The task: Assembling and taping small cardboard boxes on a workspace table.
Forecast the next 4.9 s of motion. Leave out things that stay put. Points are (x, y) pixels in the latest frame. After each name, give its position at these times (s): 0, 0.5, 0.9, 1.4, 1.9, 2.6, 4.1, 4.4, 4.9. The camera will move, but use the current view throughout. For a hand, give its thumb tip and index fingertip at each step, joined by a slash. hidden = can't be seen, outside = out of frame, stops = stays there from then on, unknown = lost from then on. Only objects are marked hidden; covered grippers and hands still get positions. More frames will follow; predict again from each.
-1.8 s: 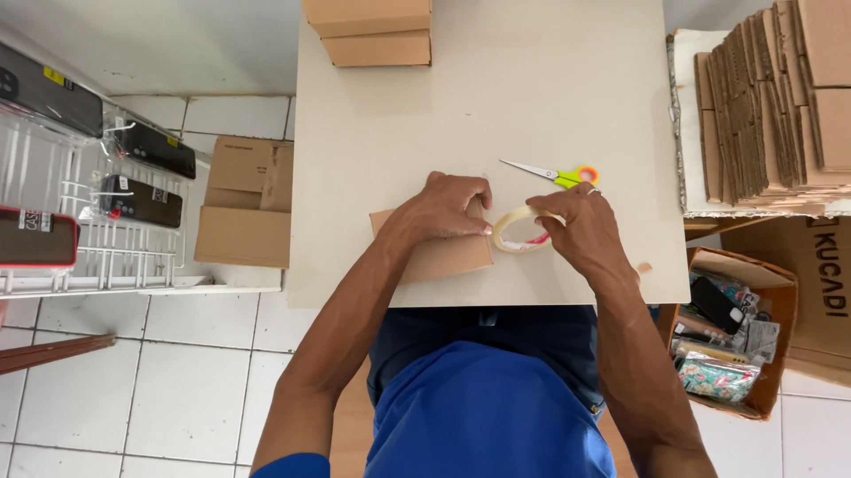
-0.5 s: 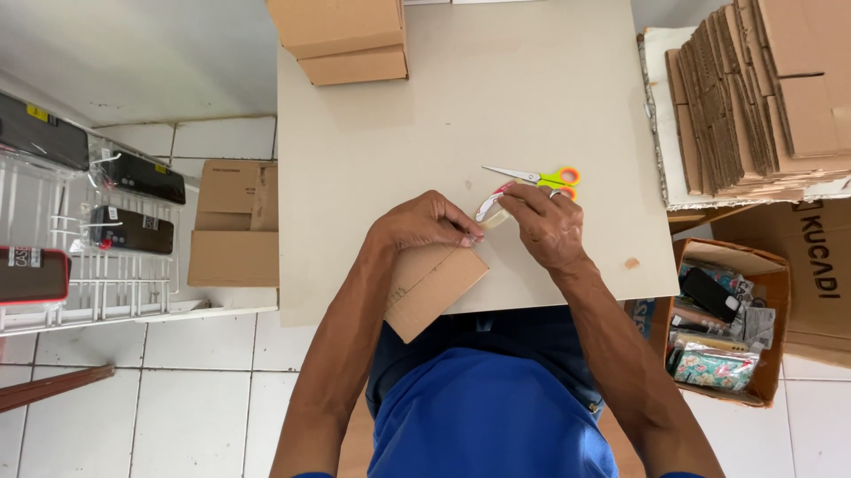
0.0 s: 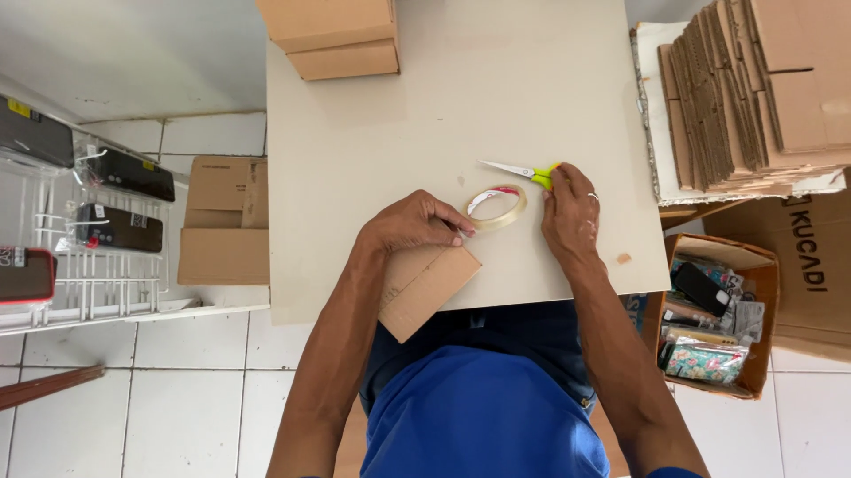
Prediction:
roll of clear tape: (496, 207) (483, 194) (471, 185) (470, 190) (469, 188) (480, 191) (482, 184) (481, 178) (473, 170)
yellow-green and orange scissors: (535, 174) (549, 179) (542, 250) (538, 225) (526, 246) (520, 269) (523, 262) (532, 242) (533, 231)
left hand: (461, 248)/(472, 231) (459, 241)/(467, 220) (452, 244)/(463, 212) (451, 228)/(460, 216) (457, 227)/(458, 213) (459, 238)/(469, 212) (463, 250)/(478, 215) (465, 249)/(480, 208) (463, 248)/(479, 203)
right hand: (552, 191)/(552, 171) (569, 207)/(568, 189) (560, 273)/(552, 243) (548, 252)/(551, 219) (539, 276)/(539, 236) (541, 295)/(527, 264) (546, 284)/(528, 264) (554, 260)/(552, 251) (470, 235)/(472, 228)

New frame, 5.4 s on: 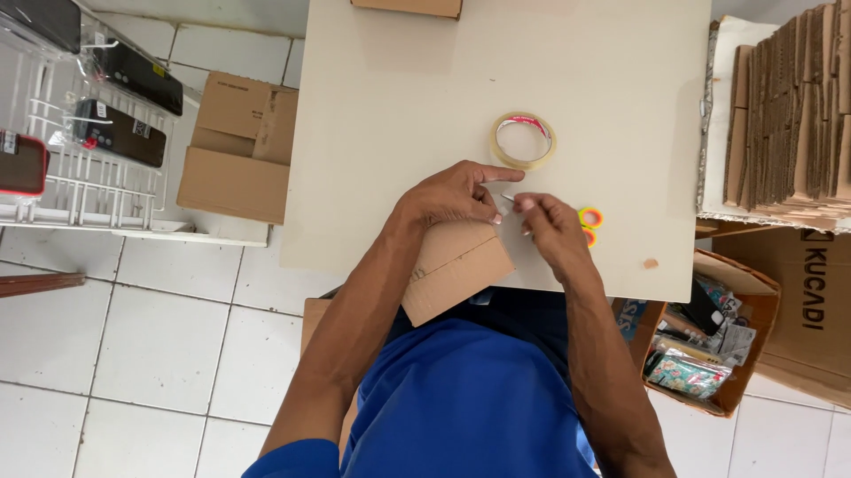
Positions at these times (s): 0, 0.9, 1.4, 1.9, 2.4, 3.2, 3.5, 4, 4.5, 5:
roll of clear tape: (523, 141) (511, 147) (511, 149) (511, 148) (509, 146) (509, 148) (511, 149) (509, 144) (444, 148) (397, 161)
left hand: (494, 220)/(521, 177) (477, 244)/(515, 185) (477, 245)/(515, 187) (477, 242)/(517, 186) (483, 241)/(516, 186) (486, 238)/(517, 183) (501, 218)/(512, 181) (495, 202)/(505, 170) (474, 255)/(470, 179) (465, 275)/(431, 185)
right hand: (525, 199)/(512, 202) (517, 237)/(508, 234) (499, 237)/(498, 240) (494, 237)/(497, 239) (490, 237)/(500, 237) (498, 228)/(489, 237) (538, 209)/(537, 188) (551, 200)/(547, 192) (489, 260)/(497, 247) (498, 249)/(491, 238)

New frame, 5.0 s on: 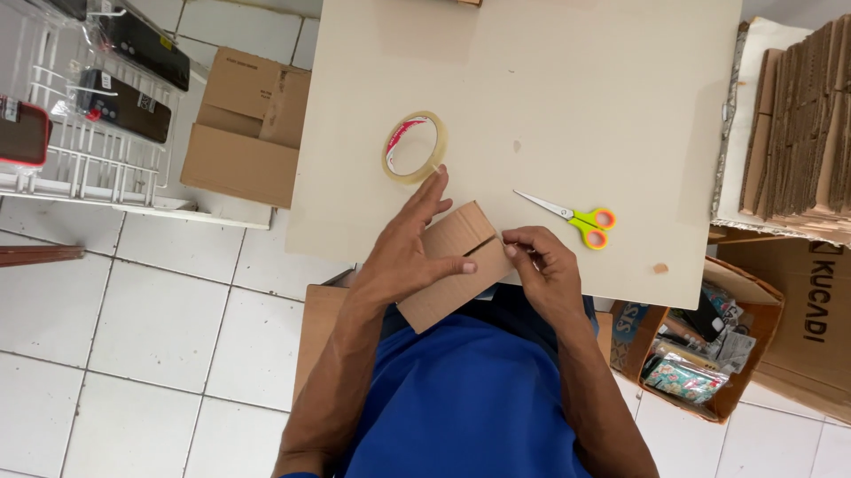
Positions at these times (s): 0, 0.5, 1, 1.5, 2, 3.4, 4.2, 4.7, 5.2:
small brown cardboard box: (452, 266) (448, 278) (445, 278) (447, 281) (445, 283) (445, 294) (514, 217) (486, 175) (421, 42)
roll of clear tape: (414, 147) (409, 155) (430, 156) (438, 164) (438, 165) (402, 155) stops
left hand: (478, 270)/(446, 175) (467, 267)/(438, 175) (482, 269)/(460, 177) (477, 275)/(472, 189) (473, 276)/(472, 192) (470, 265)/(455, 199) (443, 208)/(447, 173) (430, 148)/(415, 133) (326, 14)/(351, 30)
right hand: (509, 244)/(503, 233) (494, 251)/(488, 236) (497, 251)/(494, 250) (495, 259)/(496, 254) (489, 261)/(485, 259) (470, 307)/(478, 258) (560, 233)/(556, 205) (523, 220)/(569, 155) (437, 55)/(476, 32)

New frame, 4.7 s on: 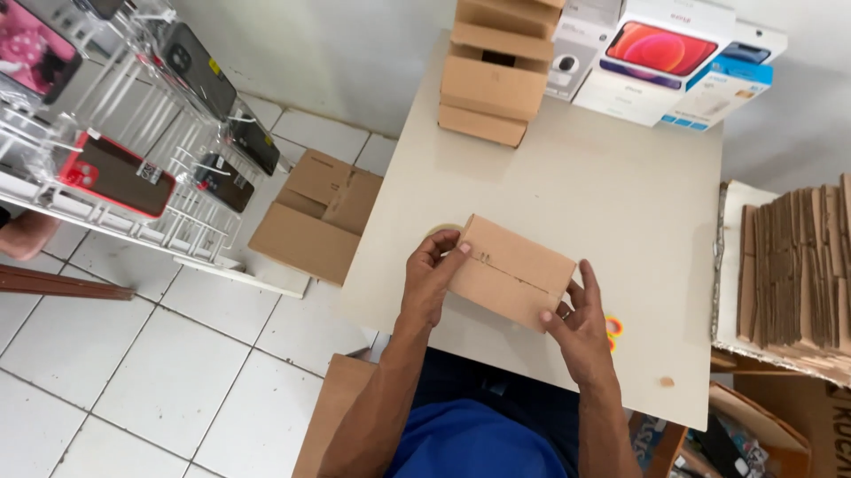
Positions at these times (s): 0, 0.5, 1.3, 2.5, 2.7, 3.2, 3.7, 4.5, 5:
small brown cardboard box: (512, 272) (470, 167) (475, 161) stops
roll of clear tape: (443, 239) (443, 239) (443, 239) (520, 276) (522, 277) (534, 281) (549, 291) (595, 319) (593, 320)
yellow-green and orange scissors: (609, 328) (609, 328) (609, 328) (625, 314) (622, 309) (630, 309) stops
left hand: (472, 243)/(459, 231) (410, 144)/(421, 154) (407, 177)/(403, 155) (533, 299)/(506, 255) (534, 301)/(506, 256) (538, 307)/(523, 262) (546, 322)/(542, 271) (589, 350)/(588, 302) (592, 350)/(587, 301)
right hand: (542, 312)/(582, 265) (483, 179)/(513, 166) (526, 231)/(543, 213) (604, 316)/(610, 307) (606, 314)/(608, 301) (573, 332)/(575, 317) (754, 381)/(766, 376) outside outside

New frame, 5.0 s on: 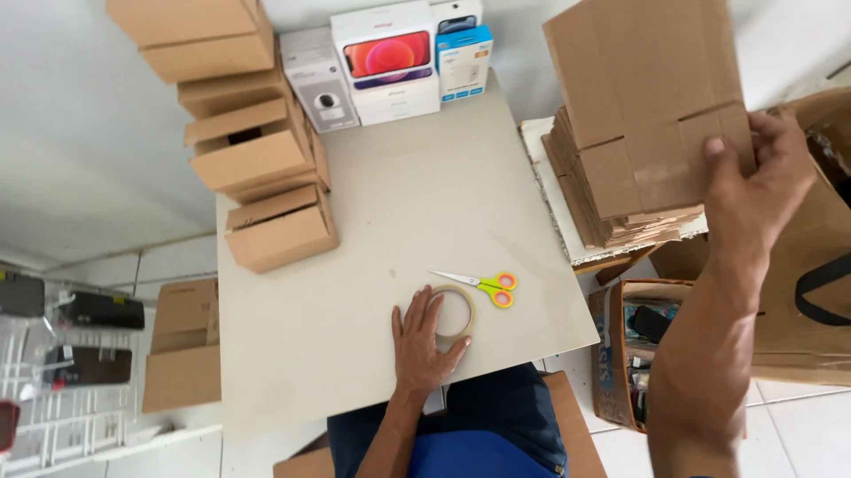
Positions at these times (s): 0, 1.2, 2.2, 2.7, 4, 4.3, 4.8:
roll of clear tape: (448, 312) (473, 277) (456, 285) stops
yellow-green and orange scissors: (480, 283) (498, 262) stops
folding cardboard box with pale scuff: (652, 106) (383, 341) (417, 350) (436, 343) (452, 341) (449, 324) (406, 312)
left hand: (466, 336)/(440, 296) (343, 361)/(355, 344) (358, 339)/(376, 312) (371, 332)/(363, 325) (331, 374)/(392, 347) (394, 366)/(405, 348) (399, 366)/(407, 336)
right hand: (713, 138)/(735, 122) (460, 306)/(459, 289) (429, 364)/(422, 337) (450, 363)/(459, 360) (467, 327)/(466, 317) (481, 297)/(505, 253) (439, 341)/(469, 276)

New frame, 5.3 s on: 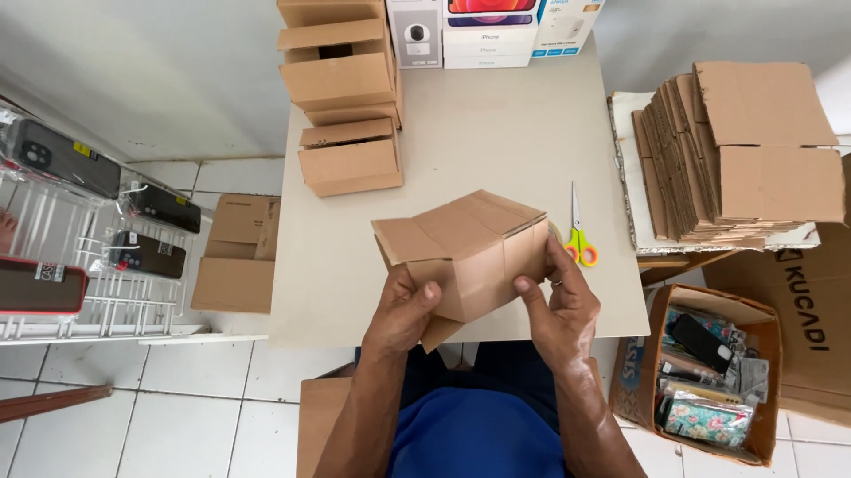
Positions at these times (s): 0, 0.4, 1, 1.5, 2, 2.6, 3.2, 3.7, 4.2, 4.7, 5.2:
folding cardboard box with pale scuff: (463, 260) (444, 240) (452, 271) (455, 293) (483, 314) (476, 296) (468, 309) (450, 314) (447, 264) (455, 267) (492, 256)
left hand: (442, 281)/(454, 245) (383, 342)/(395, 255) (390, 302)/(408, 261) (402, 309)/(413, 271) (431, 358)/(448, 321) (424, 306)/(442, 278) (409, 290)/(423, 250) (378, 280)/(398, 239) (411, 279)/(405, 243) (437, 292)/(432, 279) (486, 303)/(467, 255)
right hand: (517, 282)/(551, 241) (532, 321)/(530, 327) (568, 317)/(584, 270) (531, 314)/(541, 263) (558, 247)/(557, 249) (546, 262)/(568, 262) (481, 306)/(507, 233) (475, 324)/(479, 251) (575, 262)/(570, 243) (453, 337)/(485, 267) (482, 310)/(523, 267)

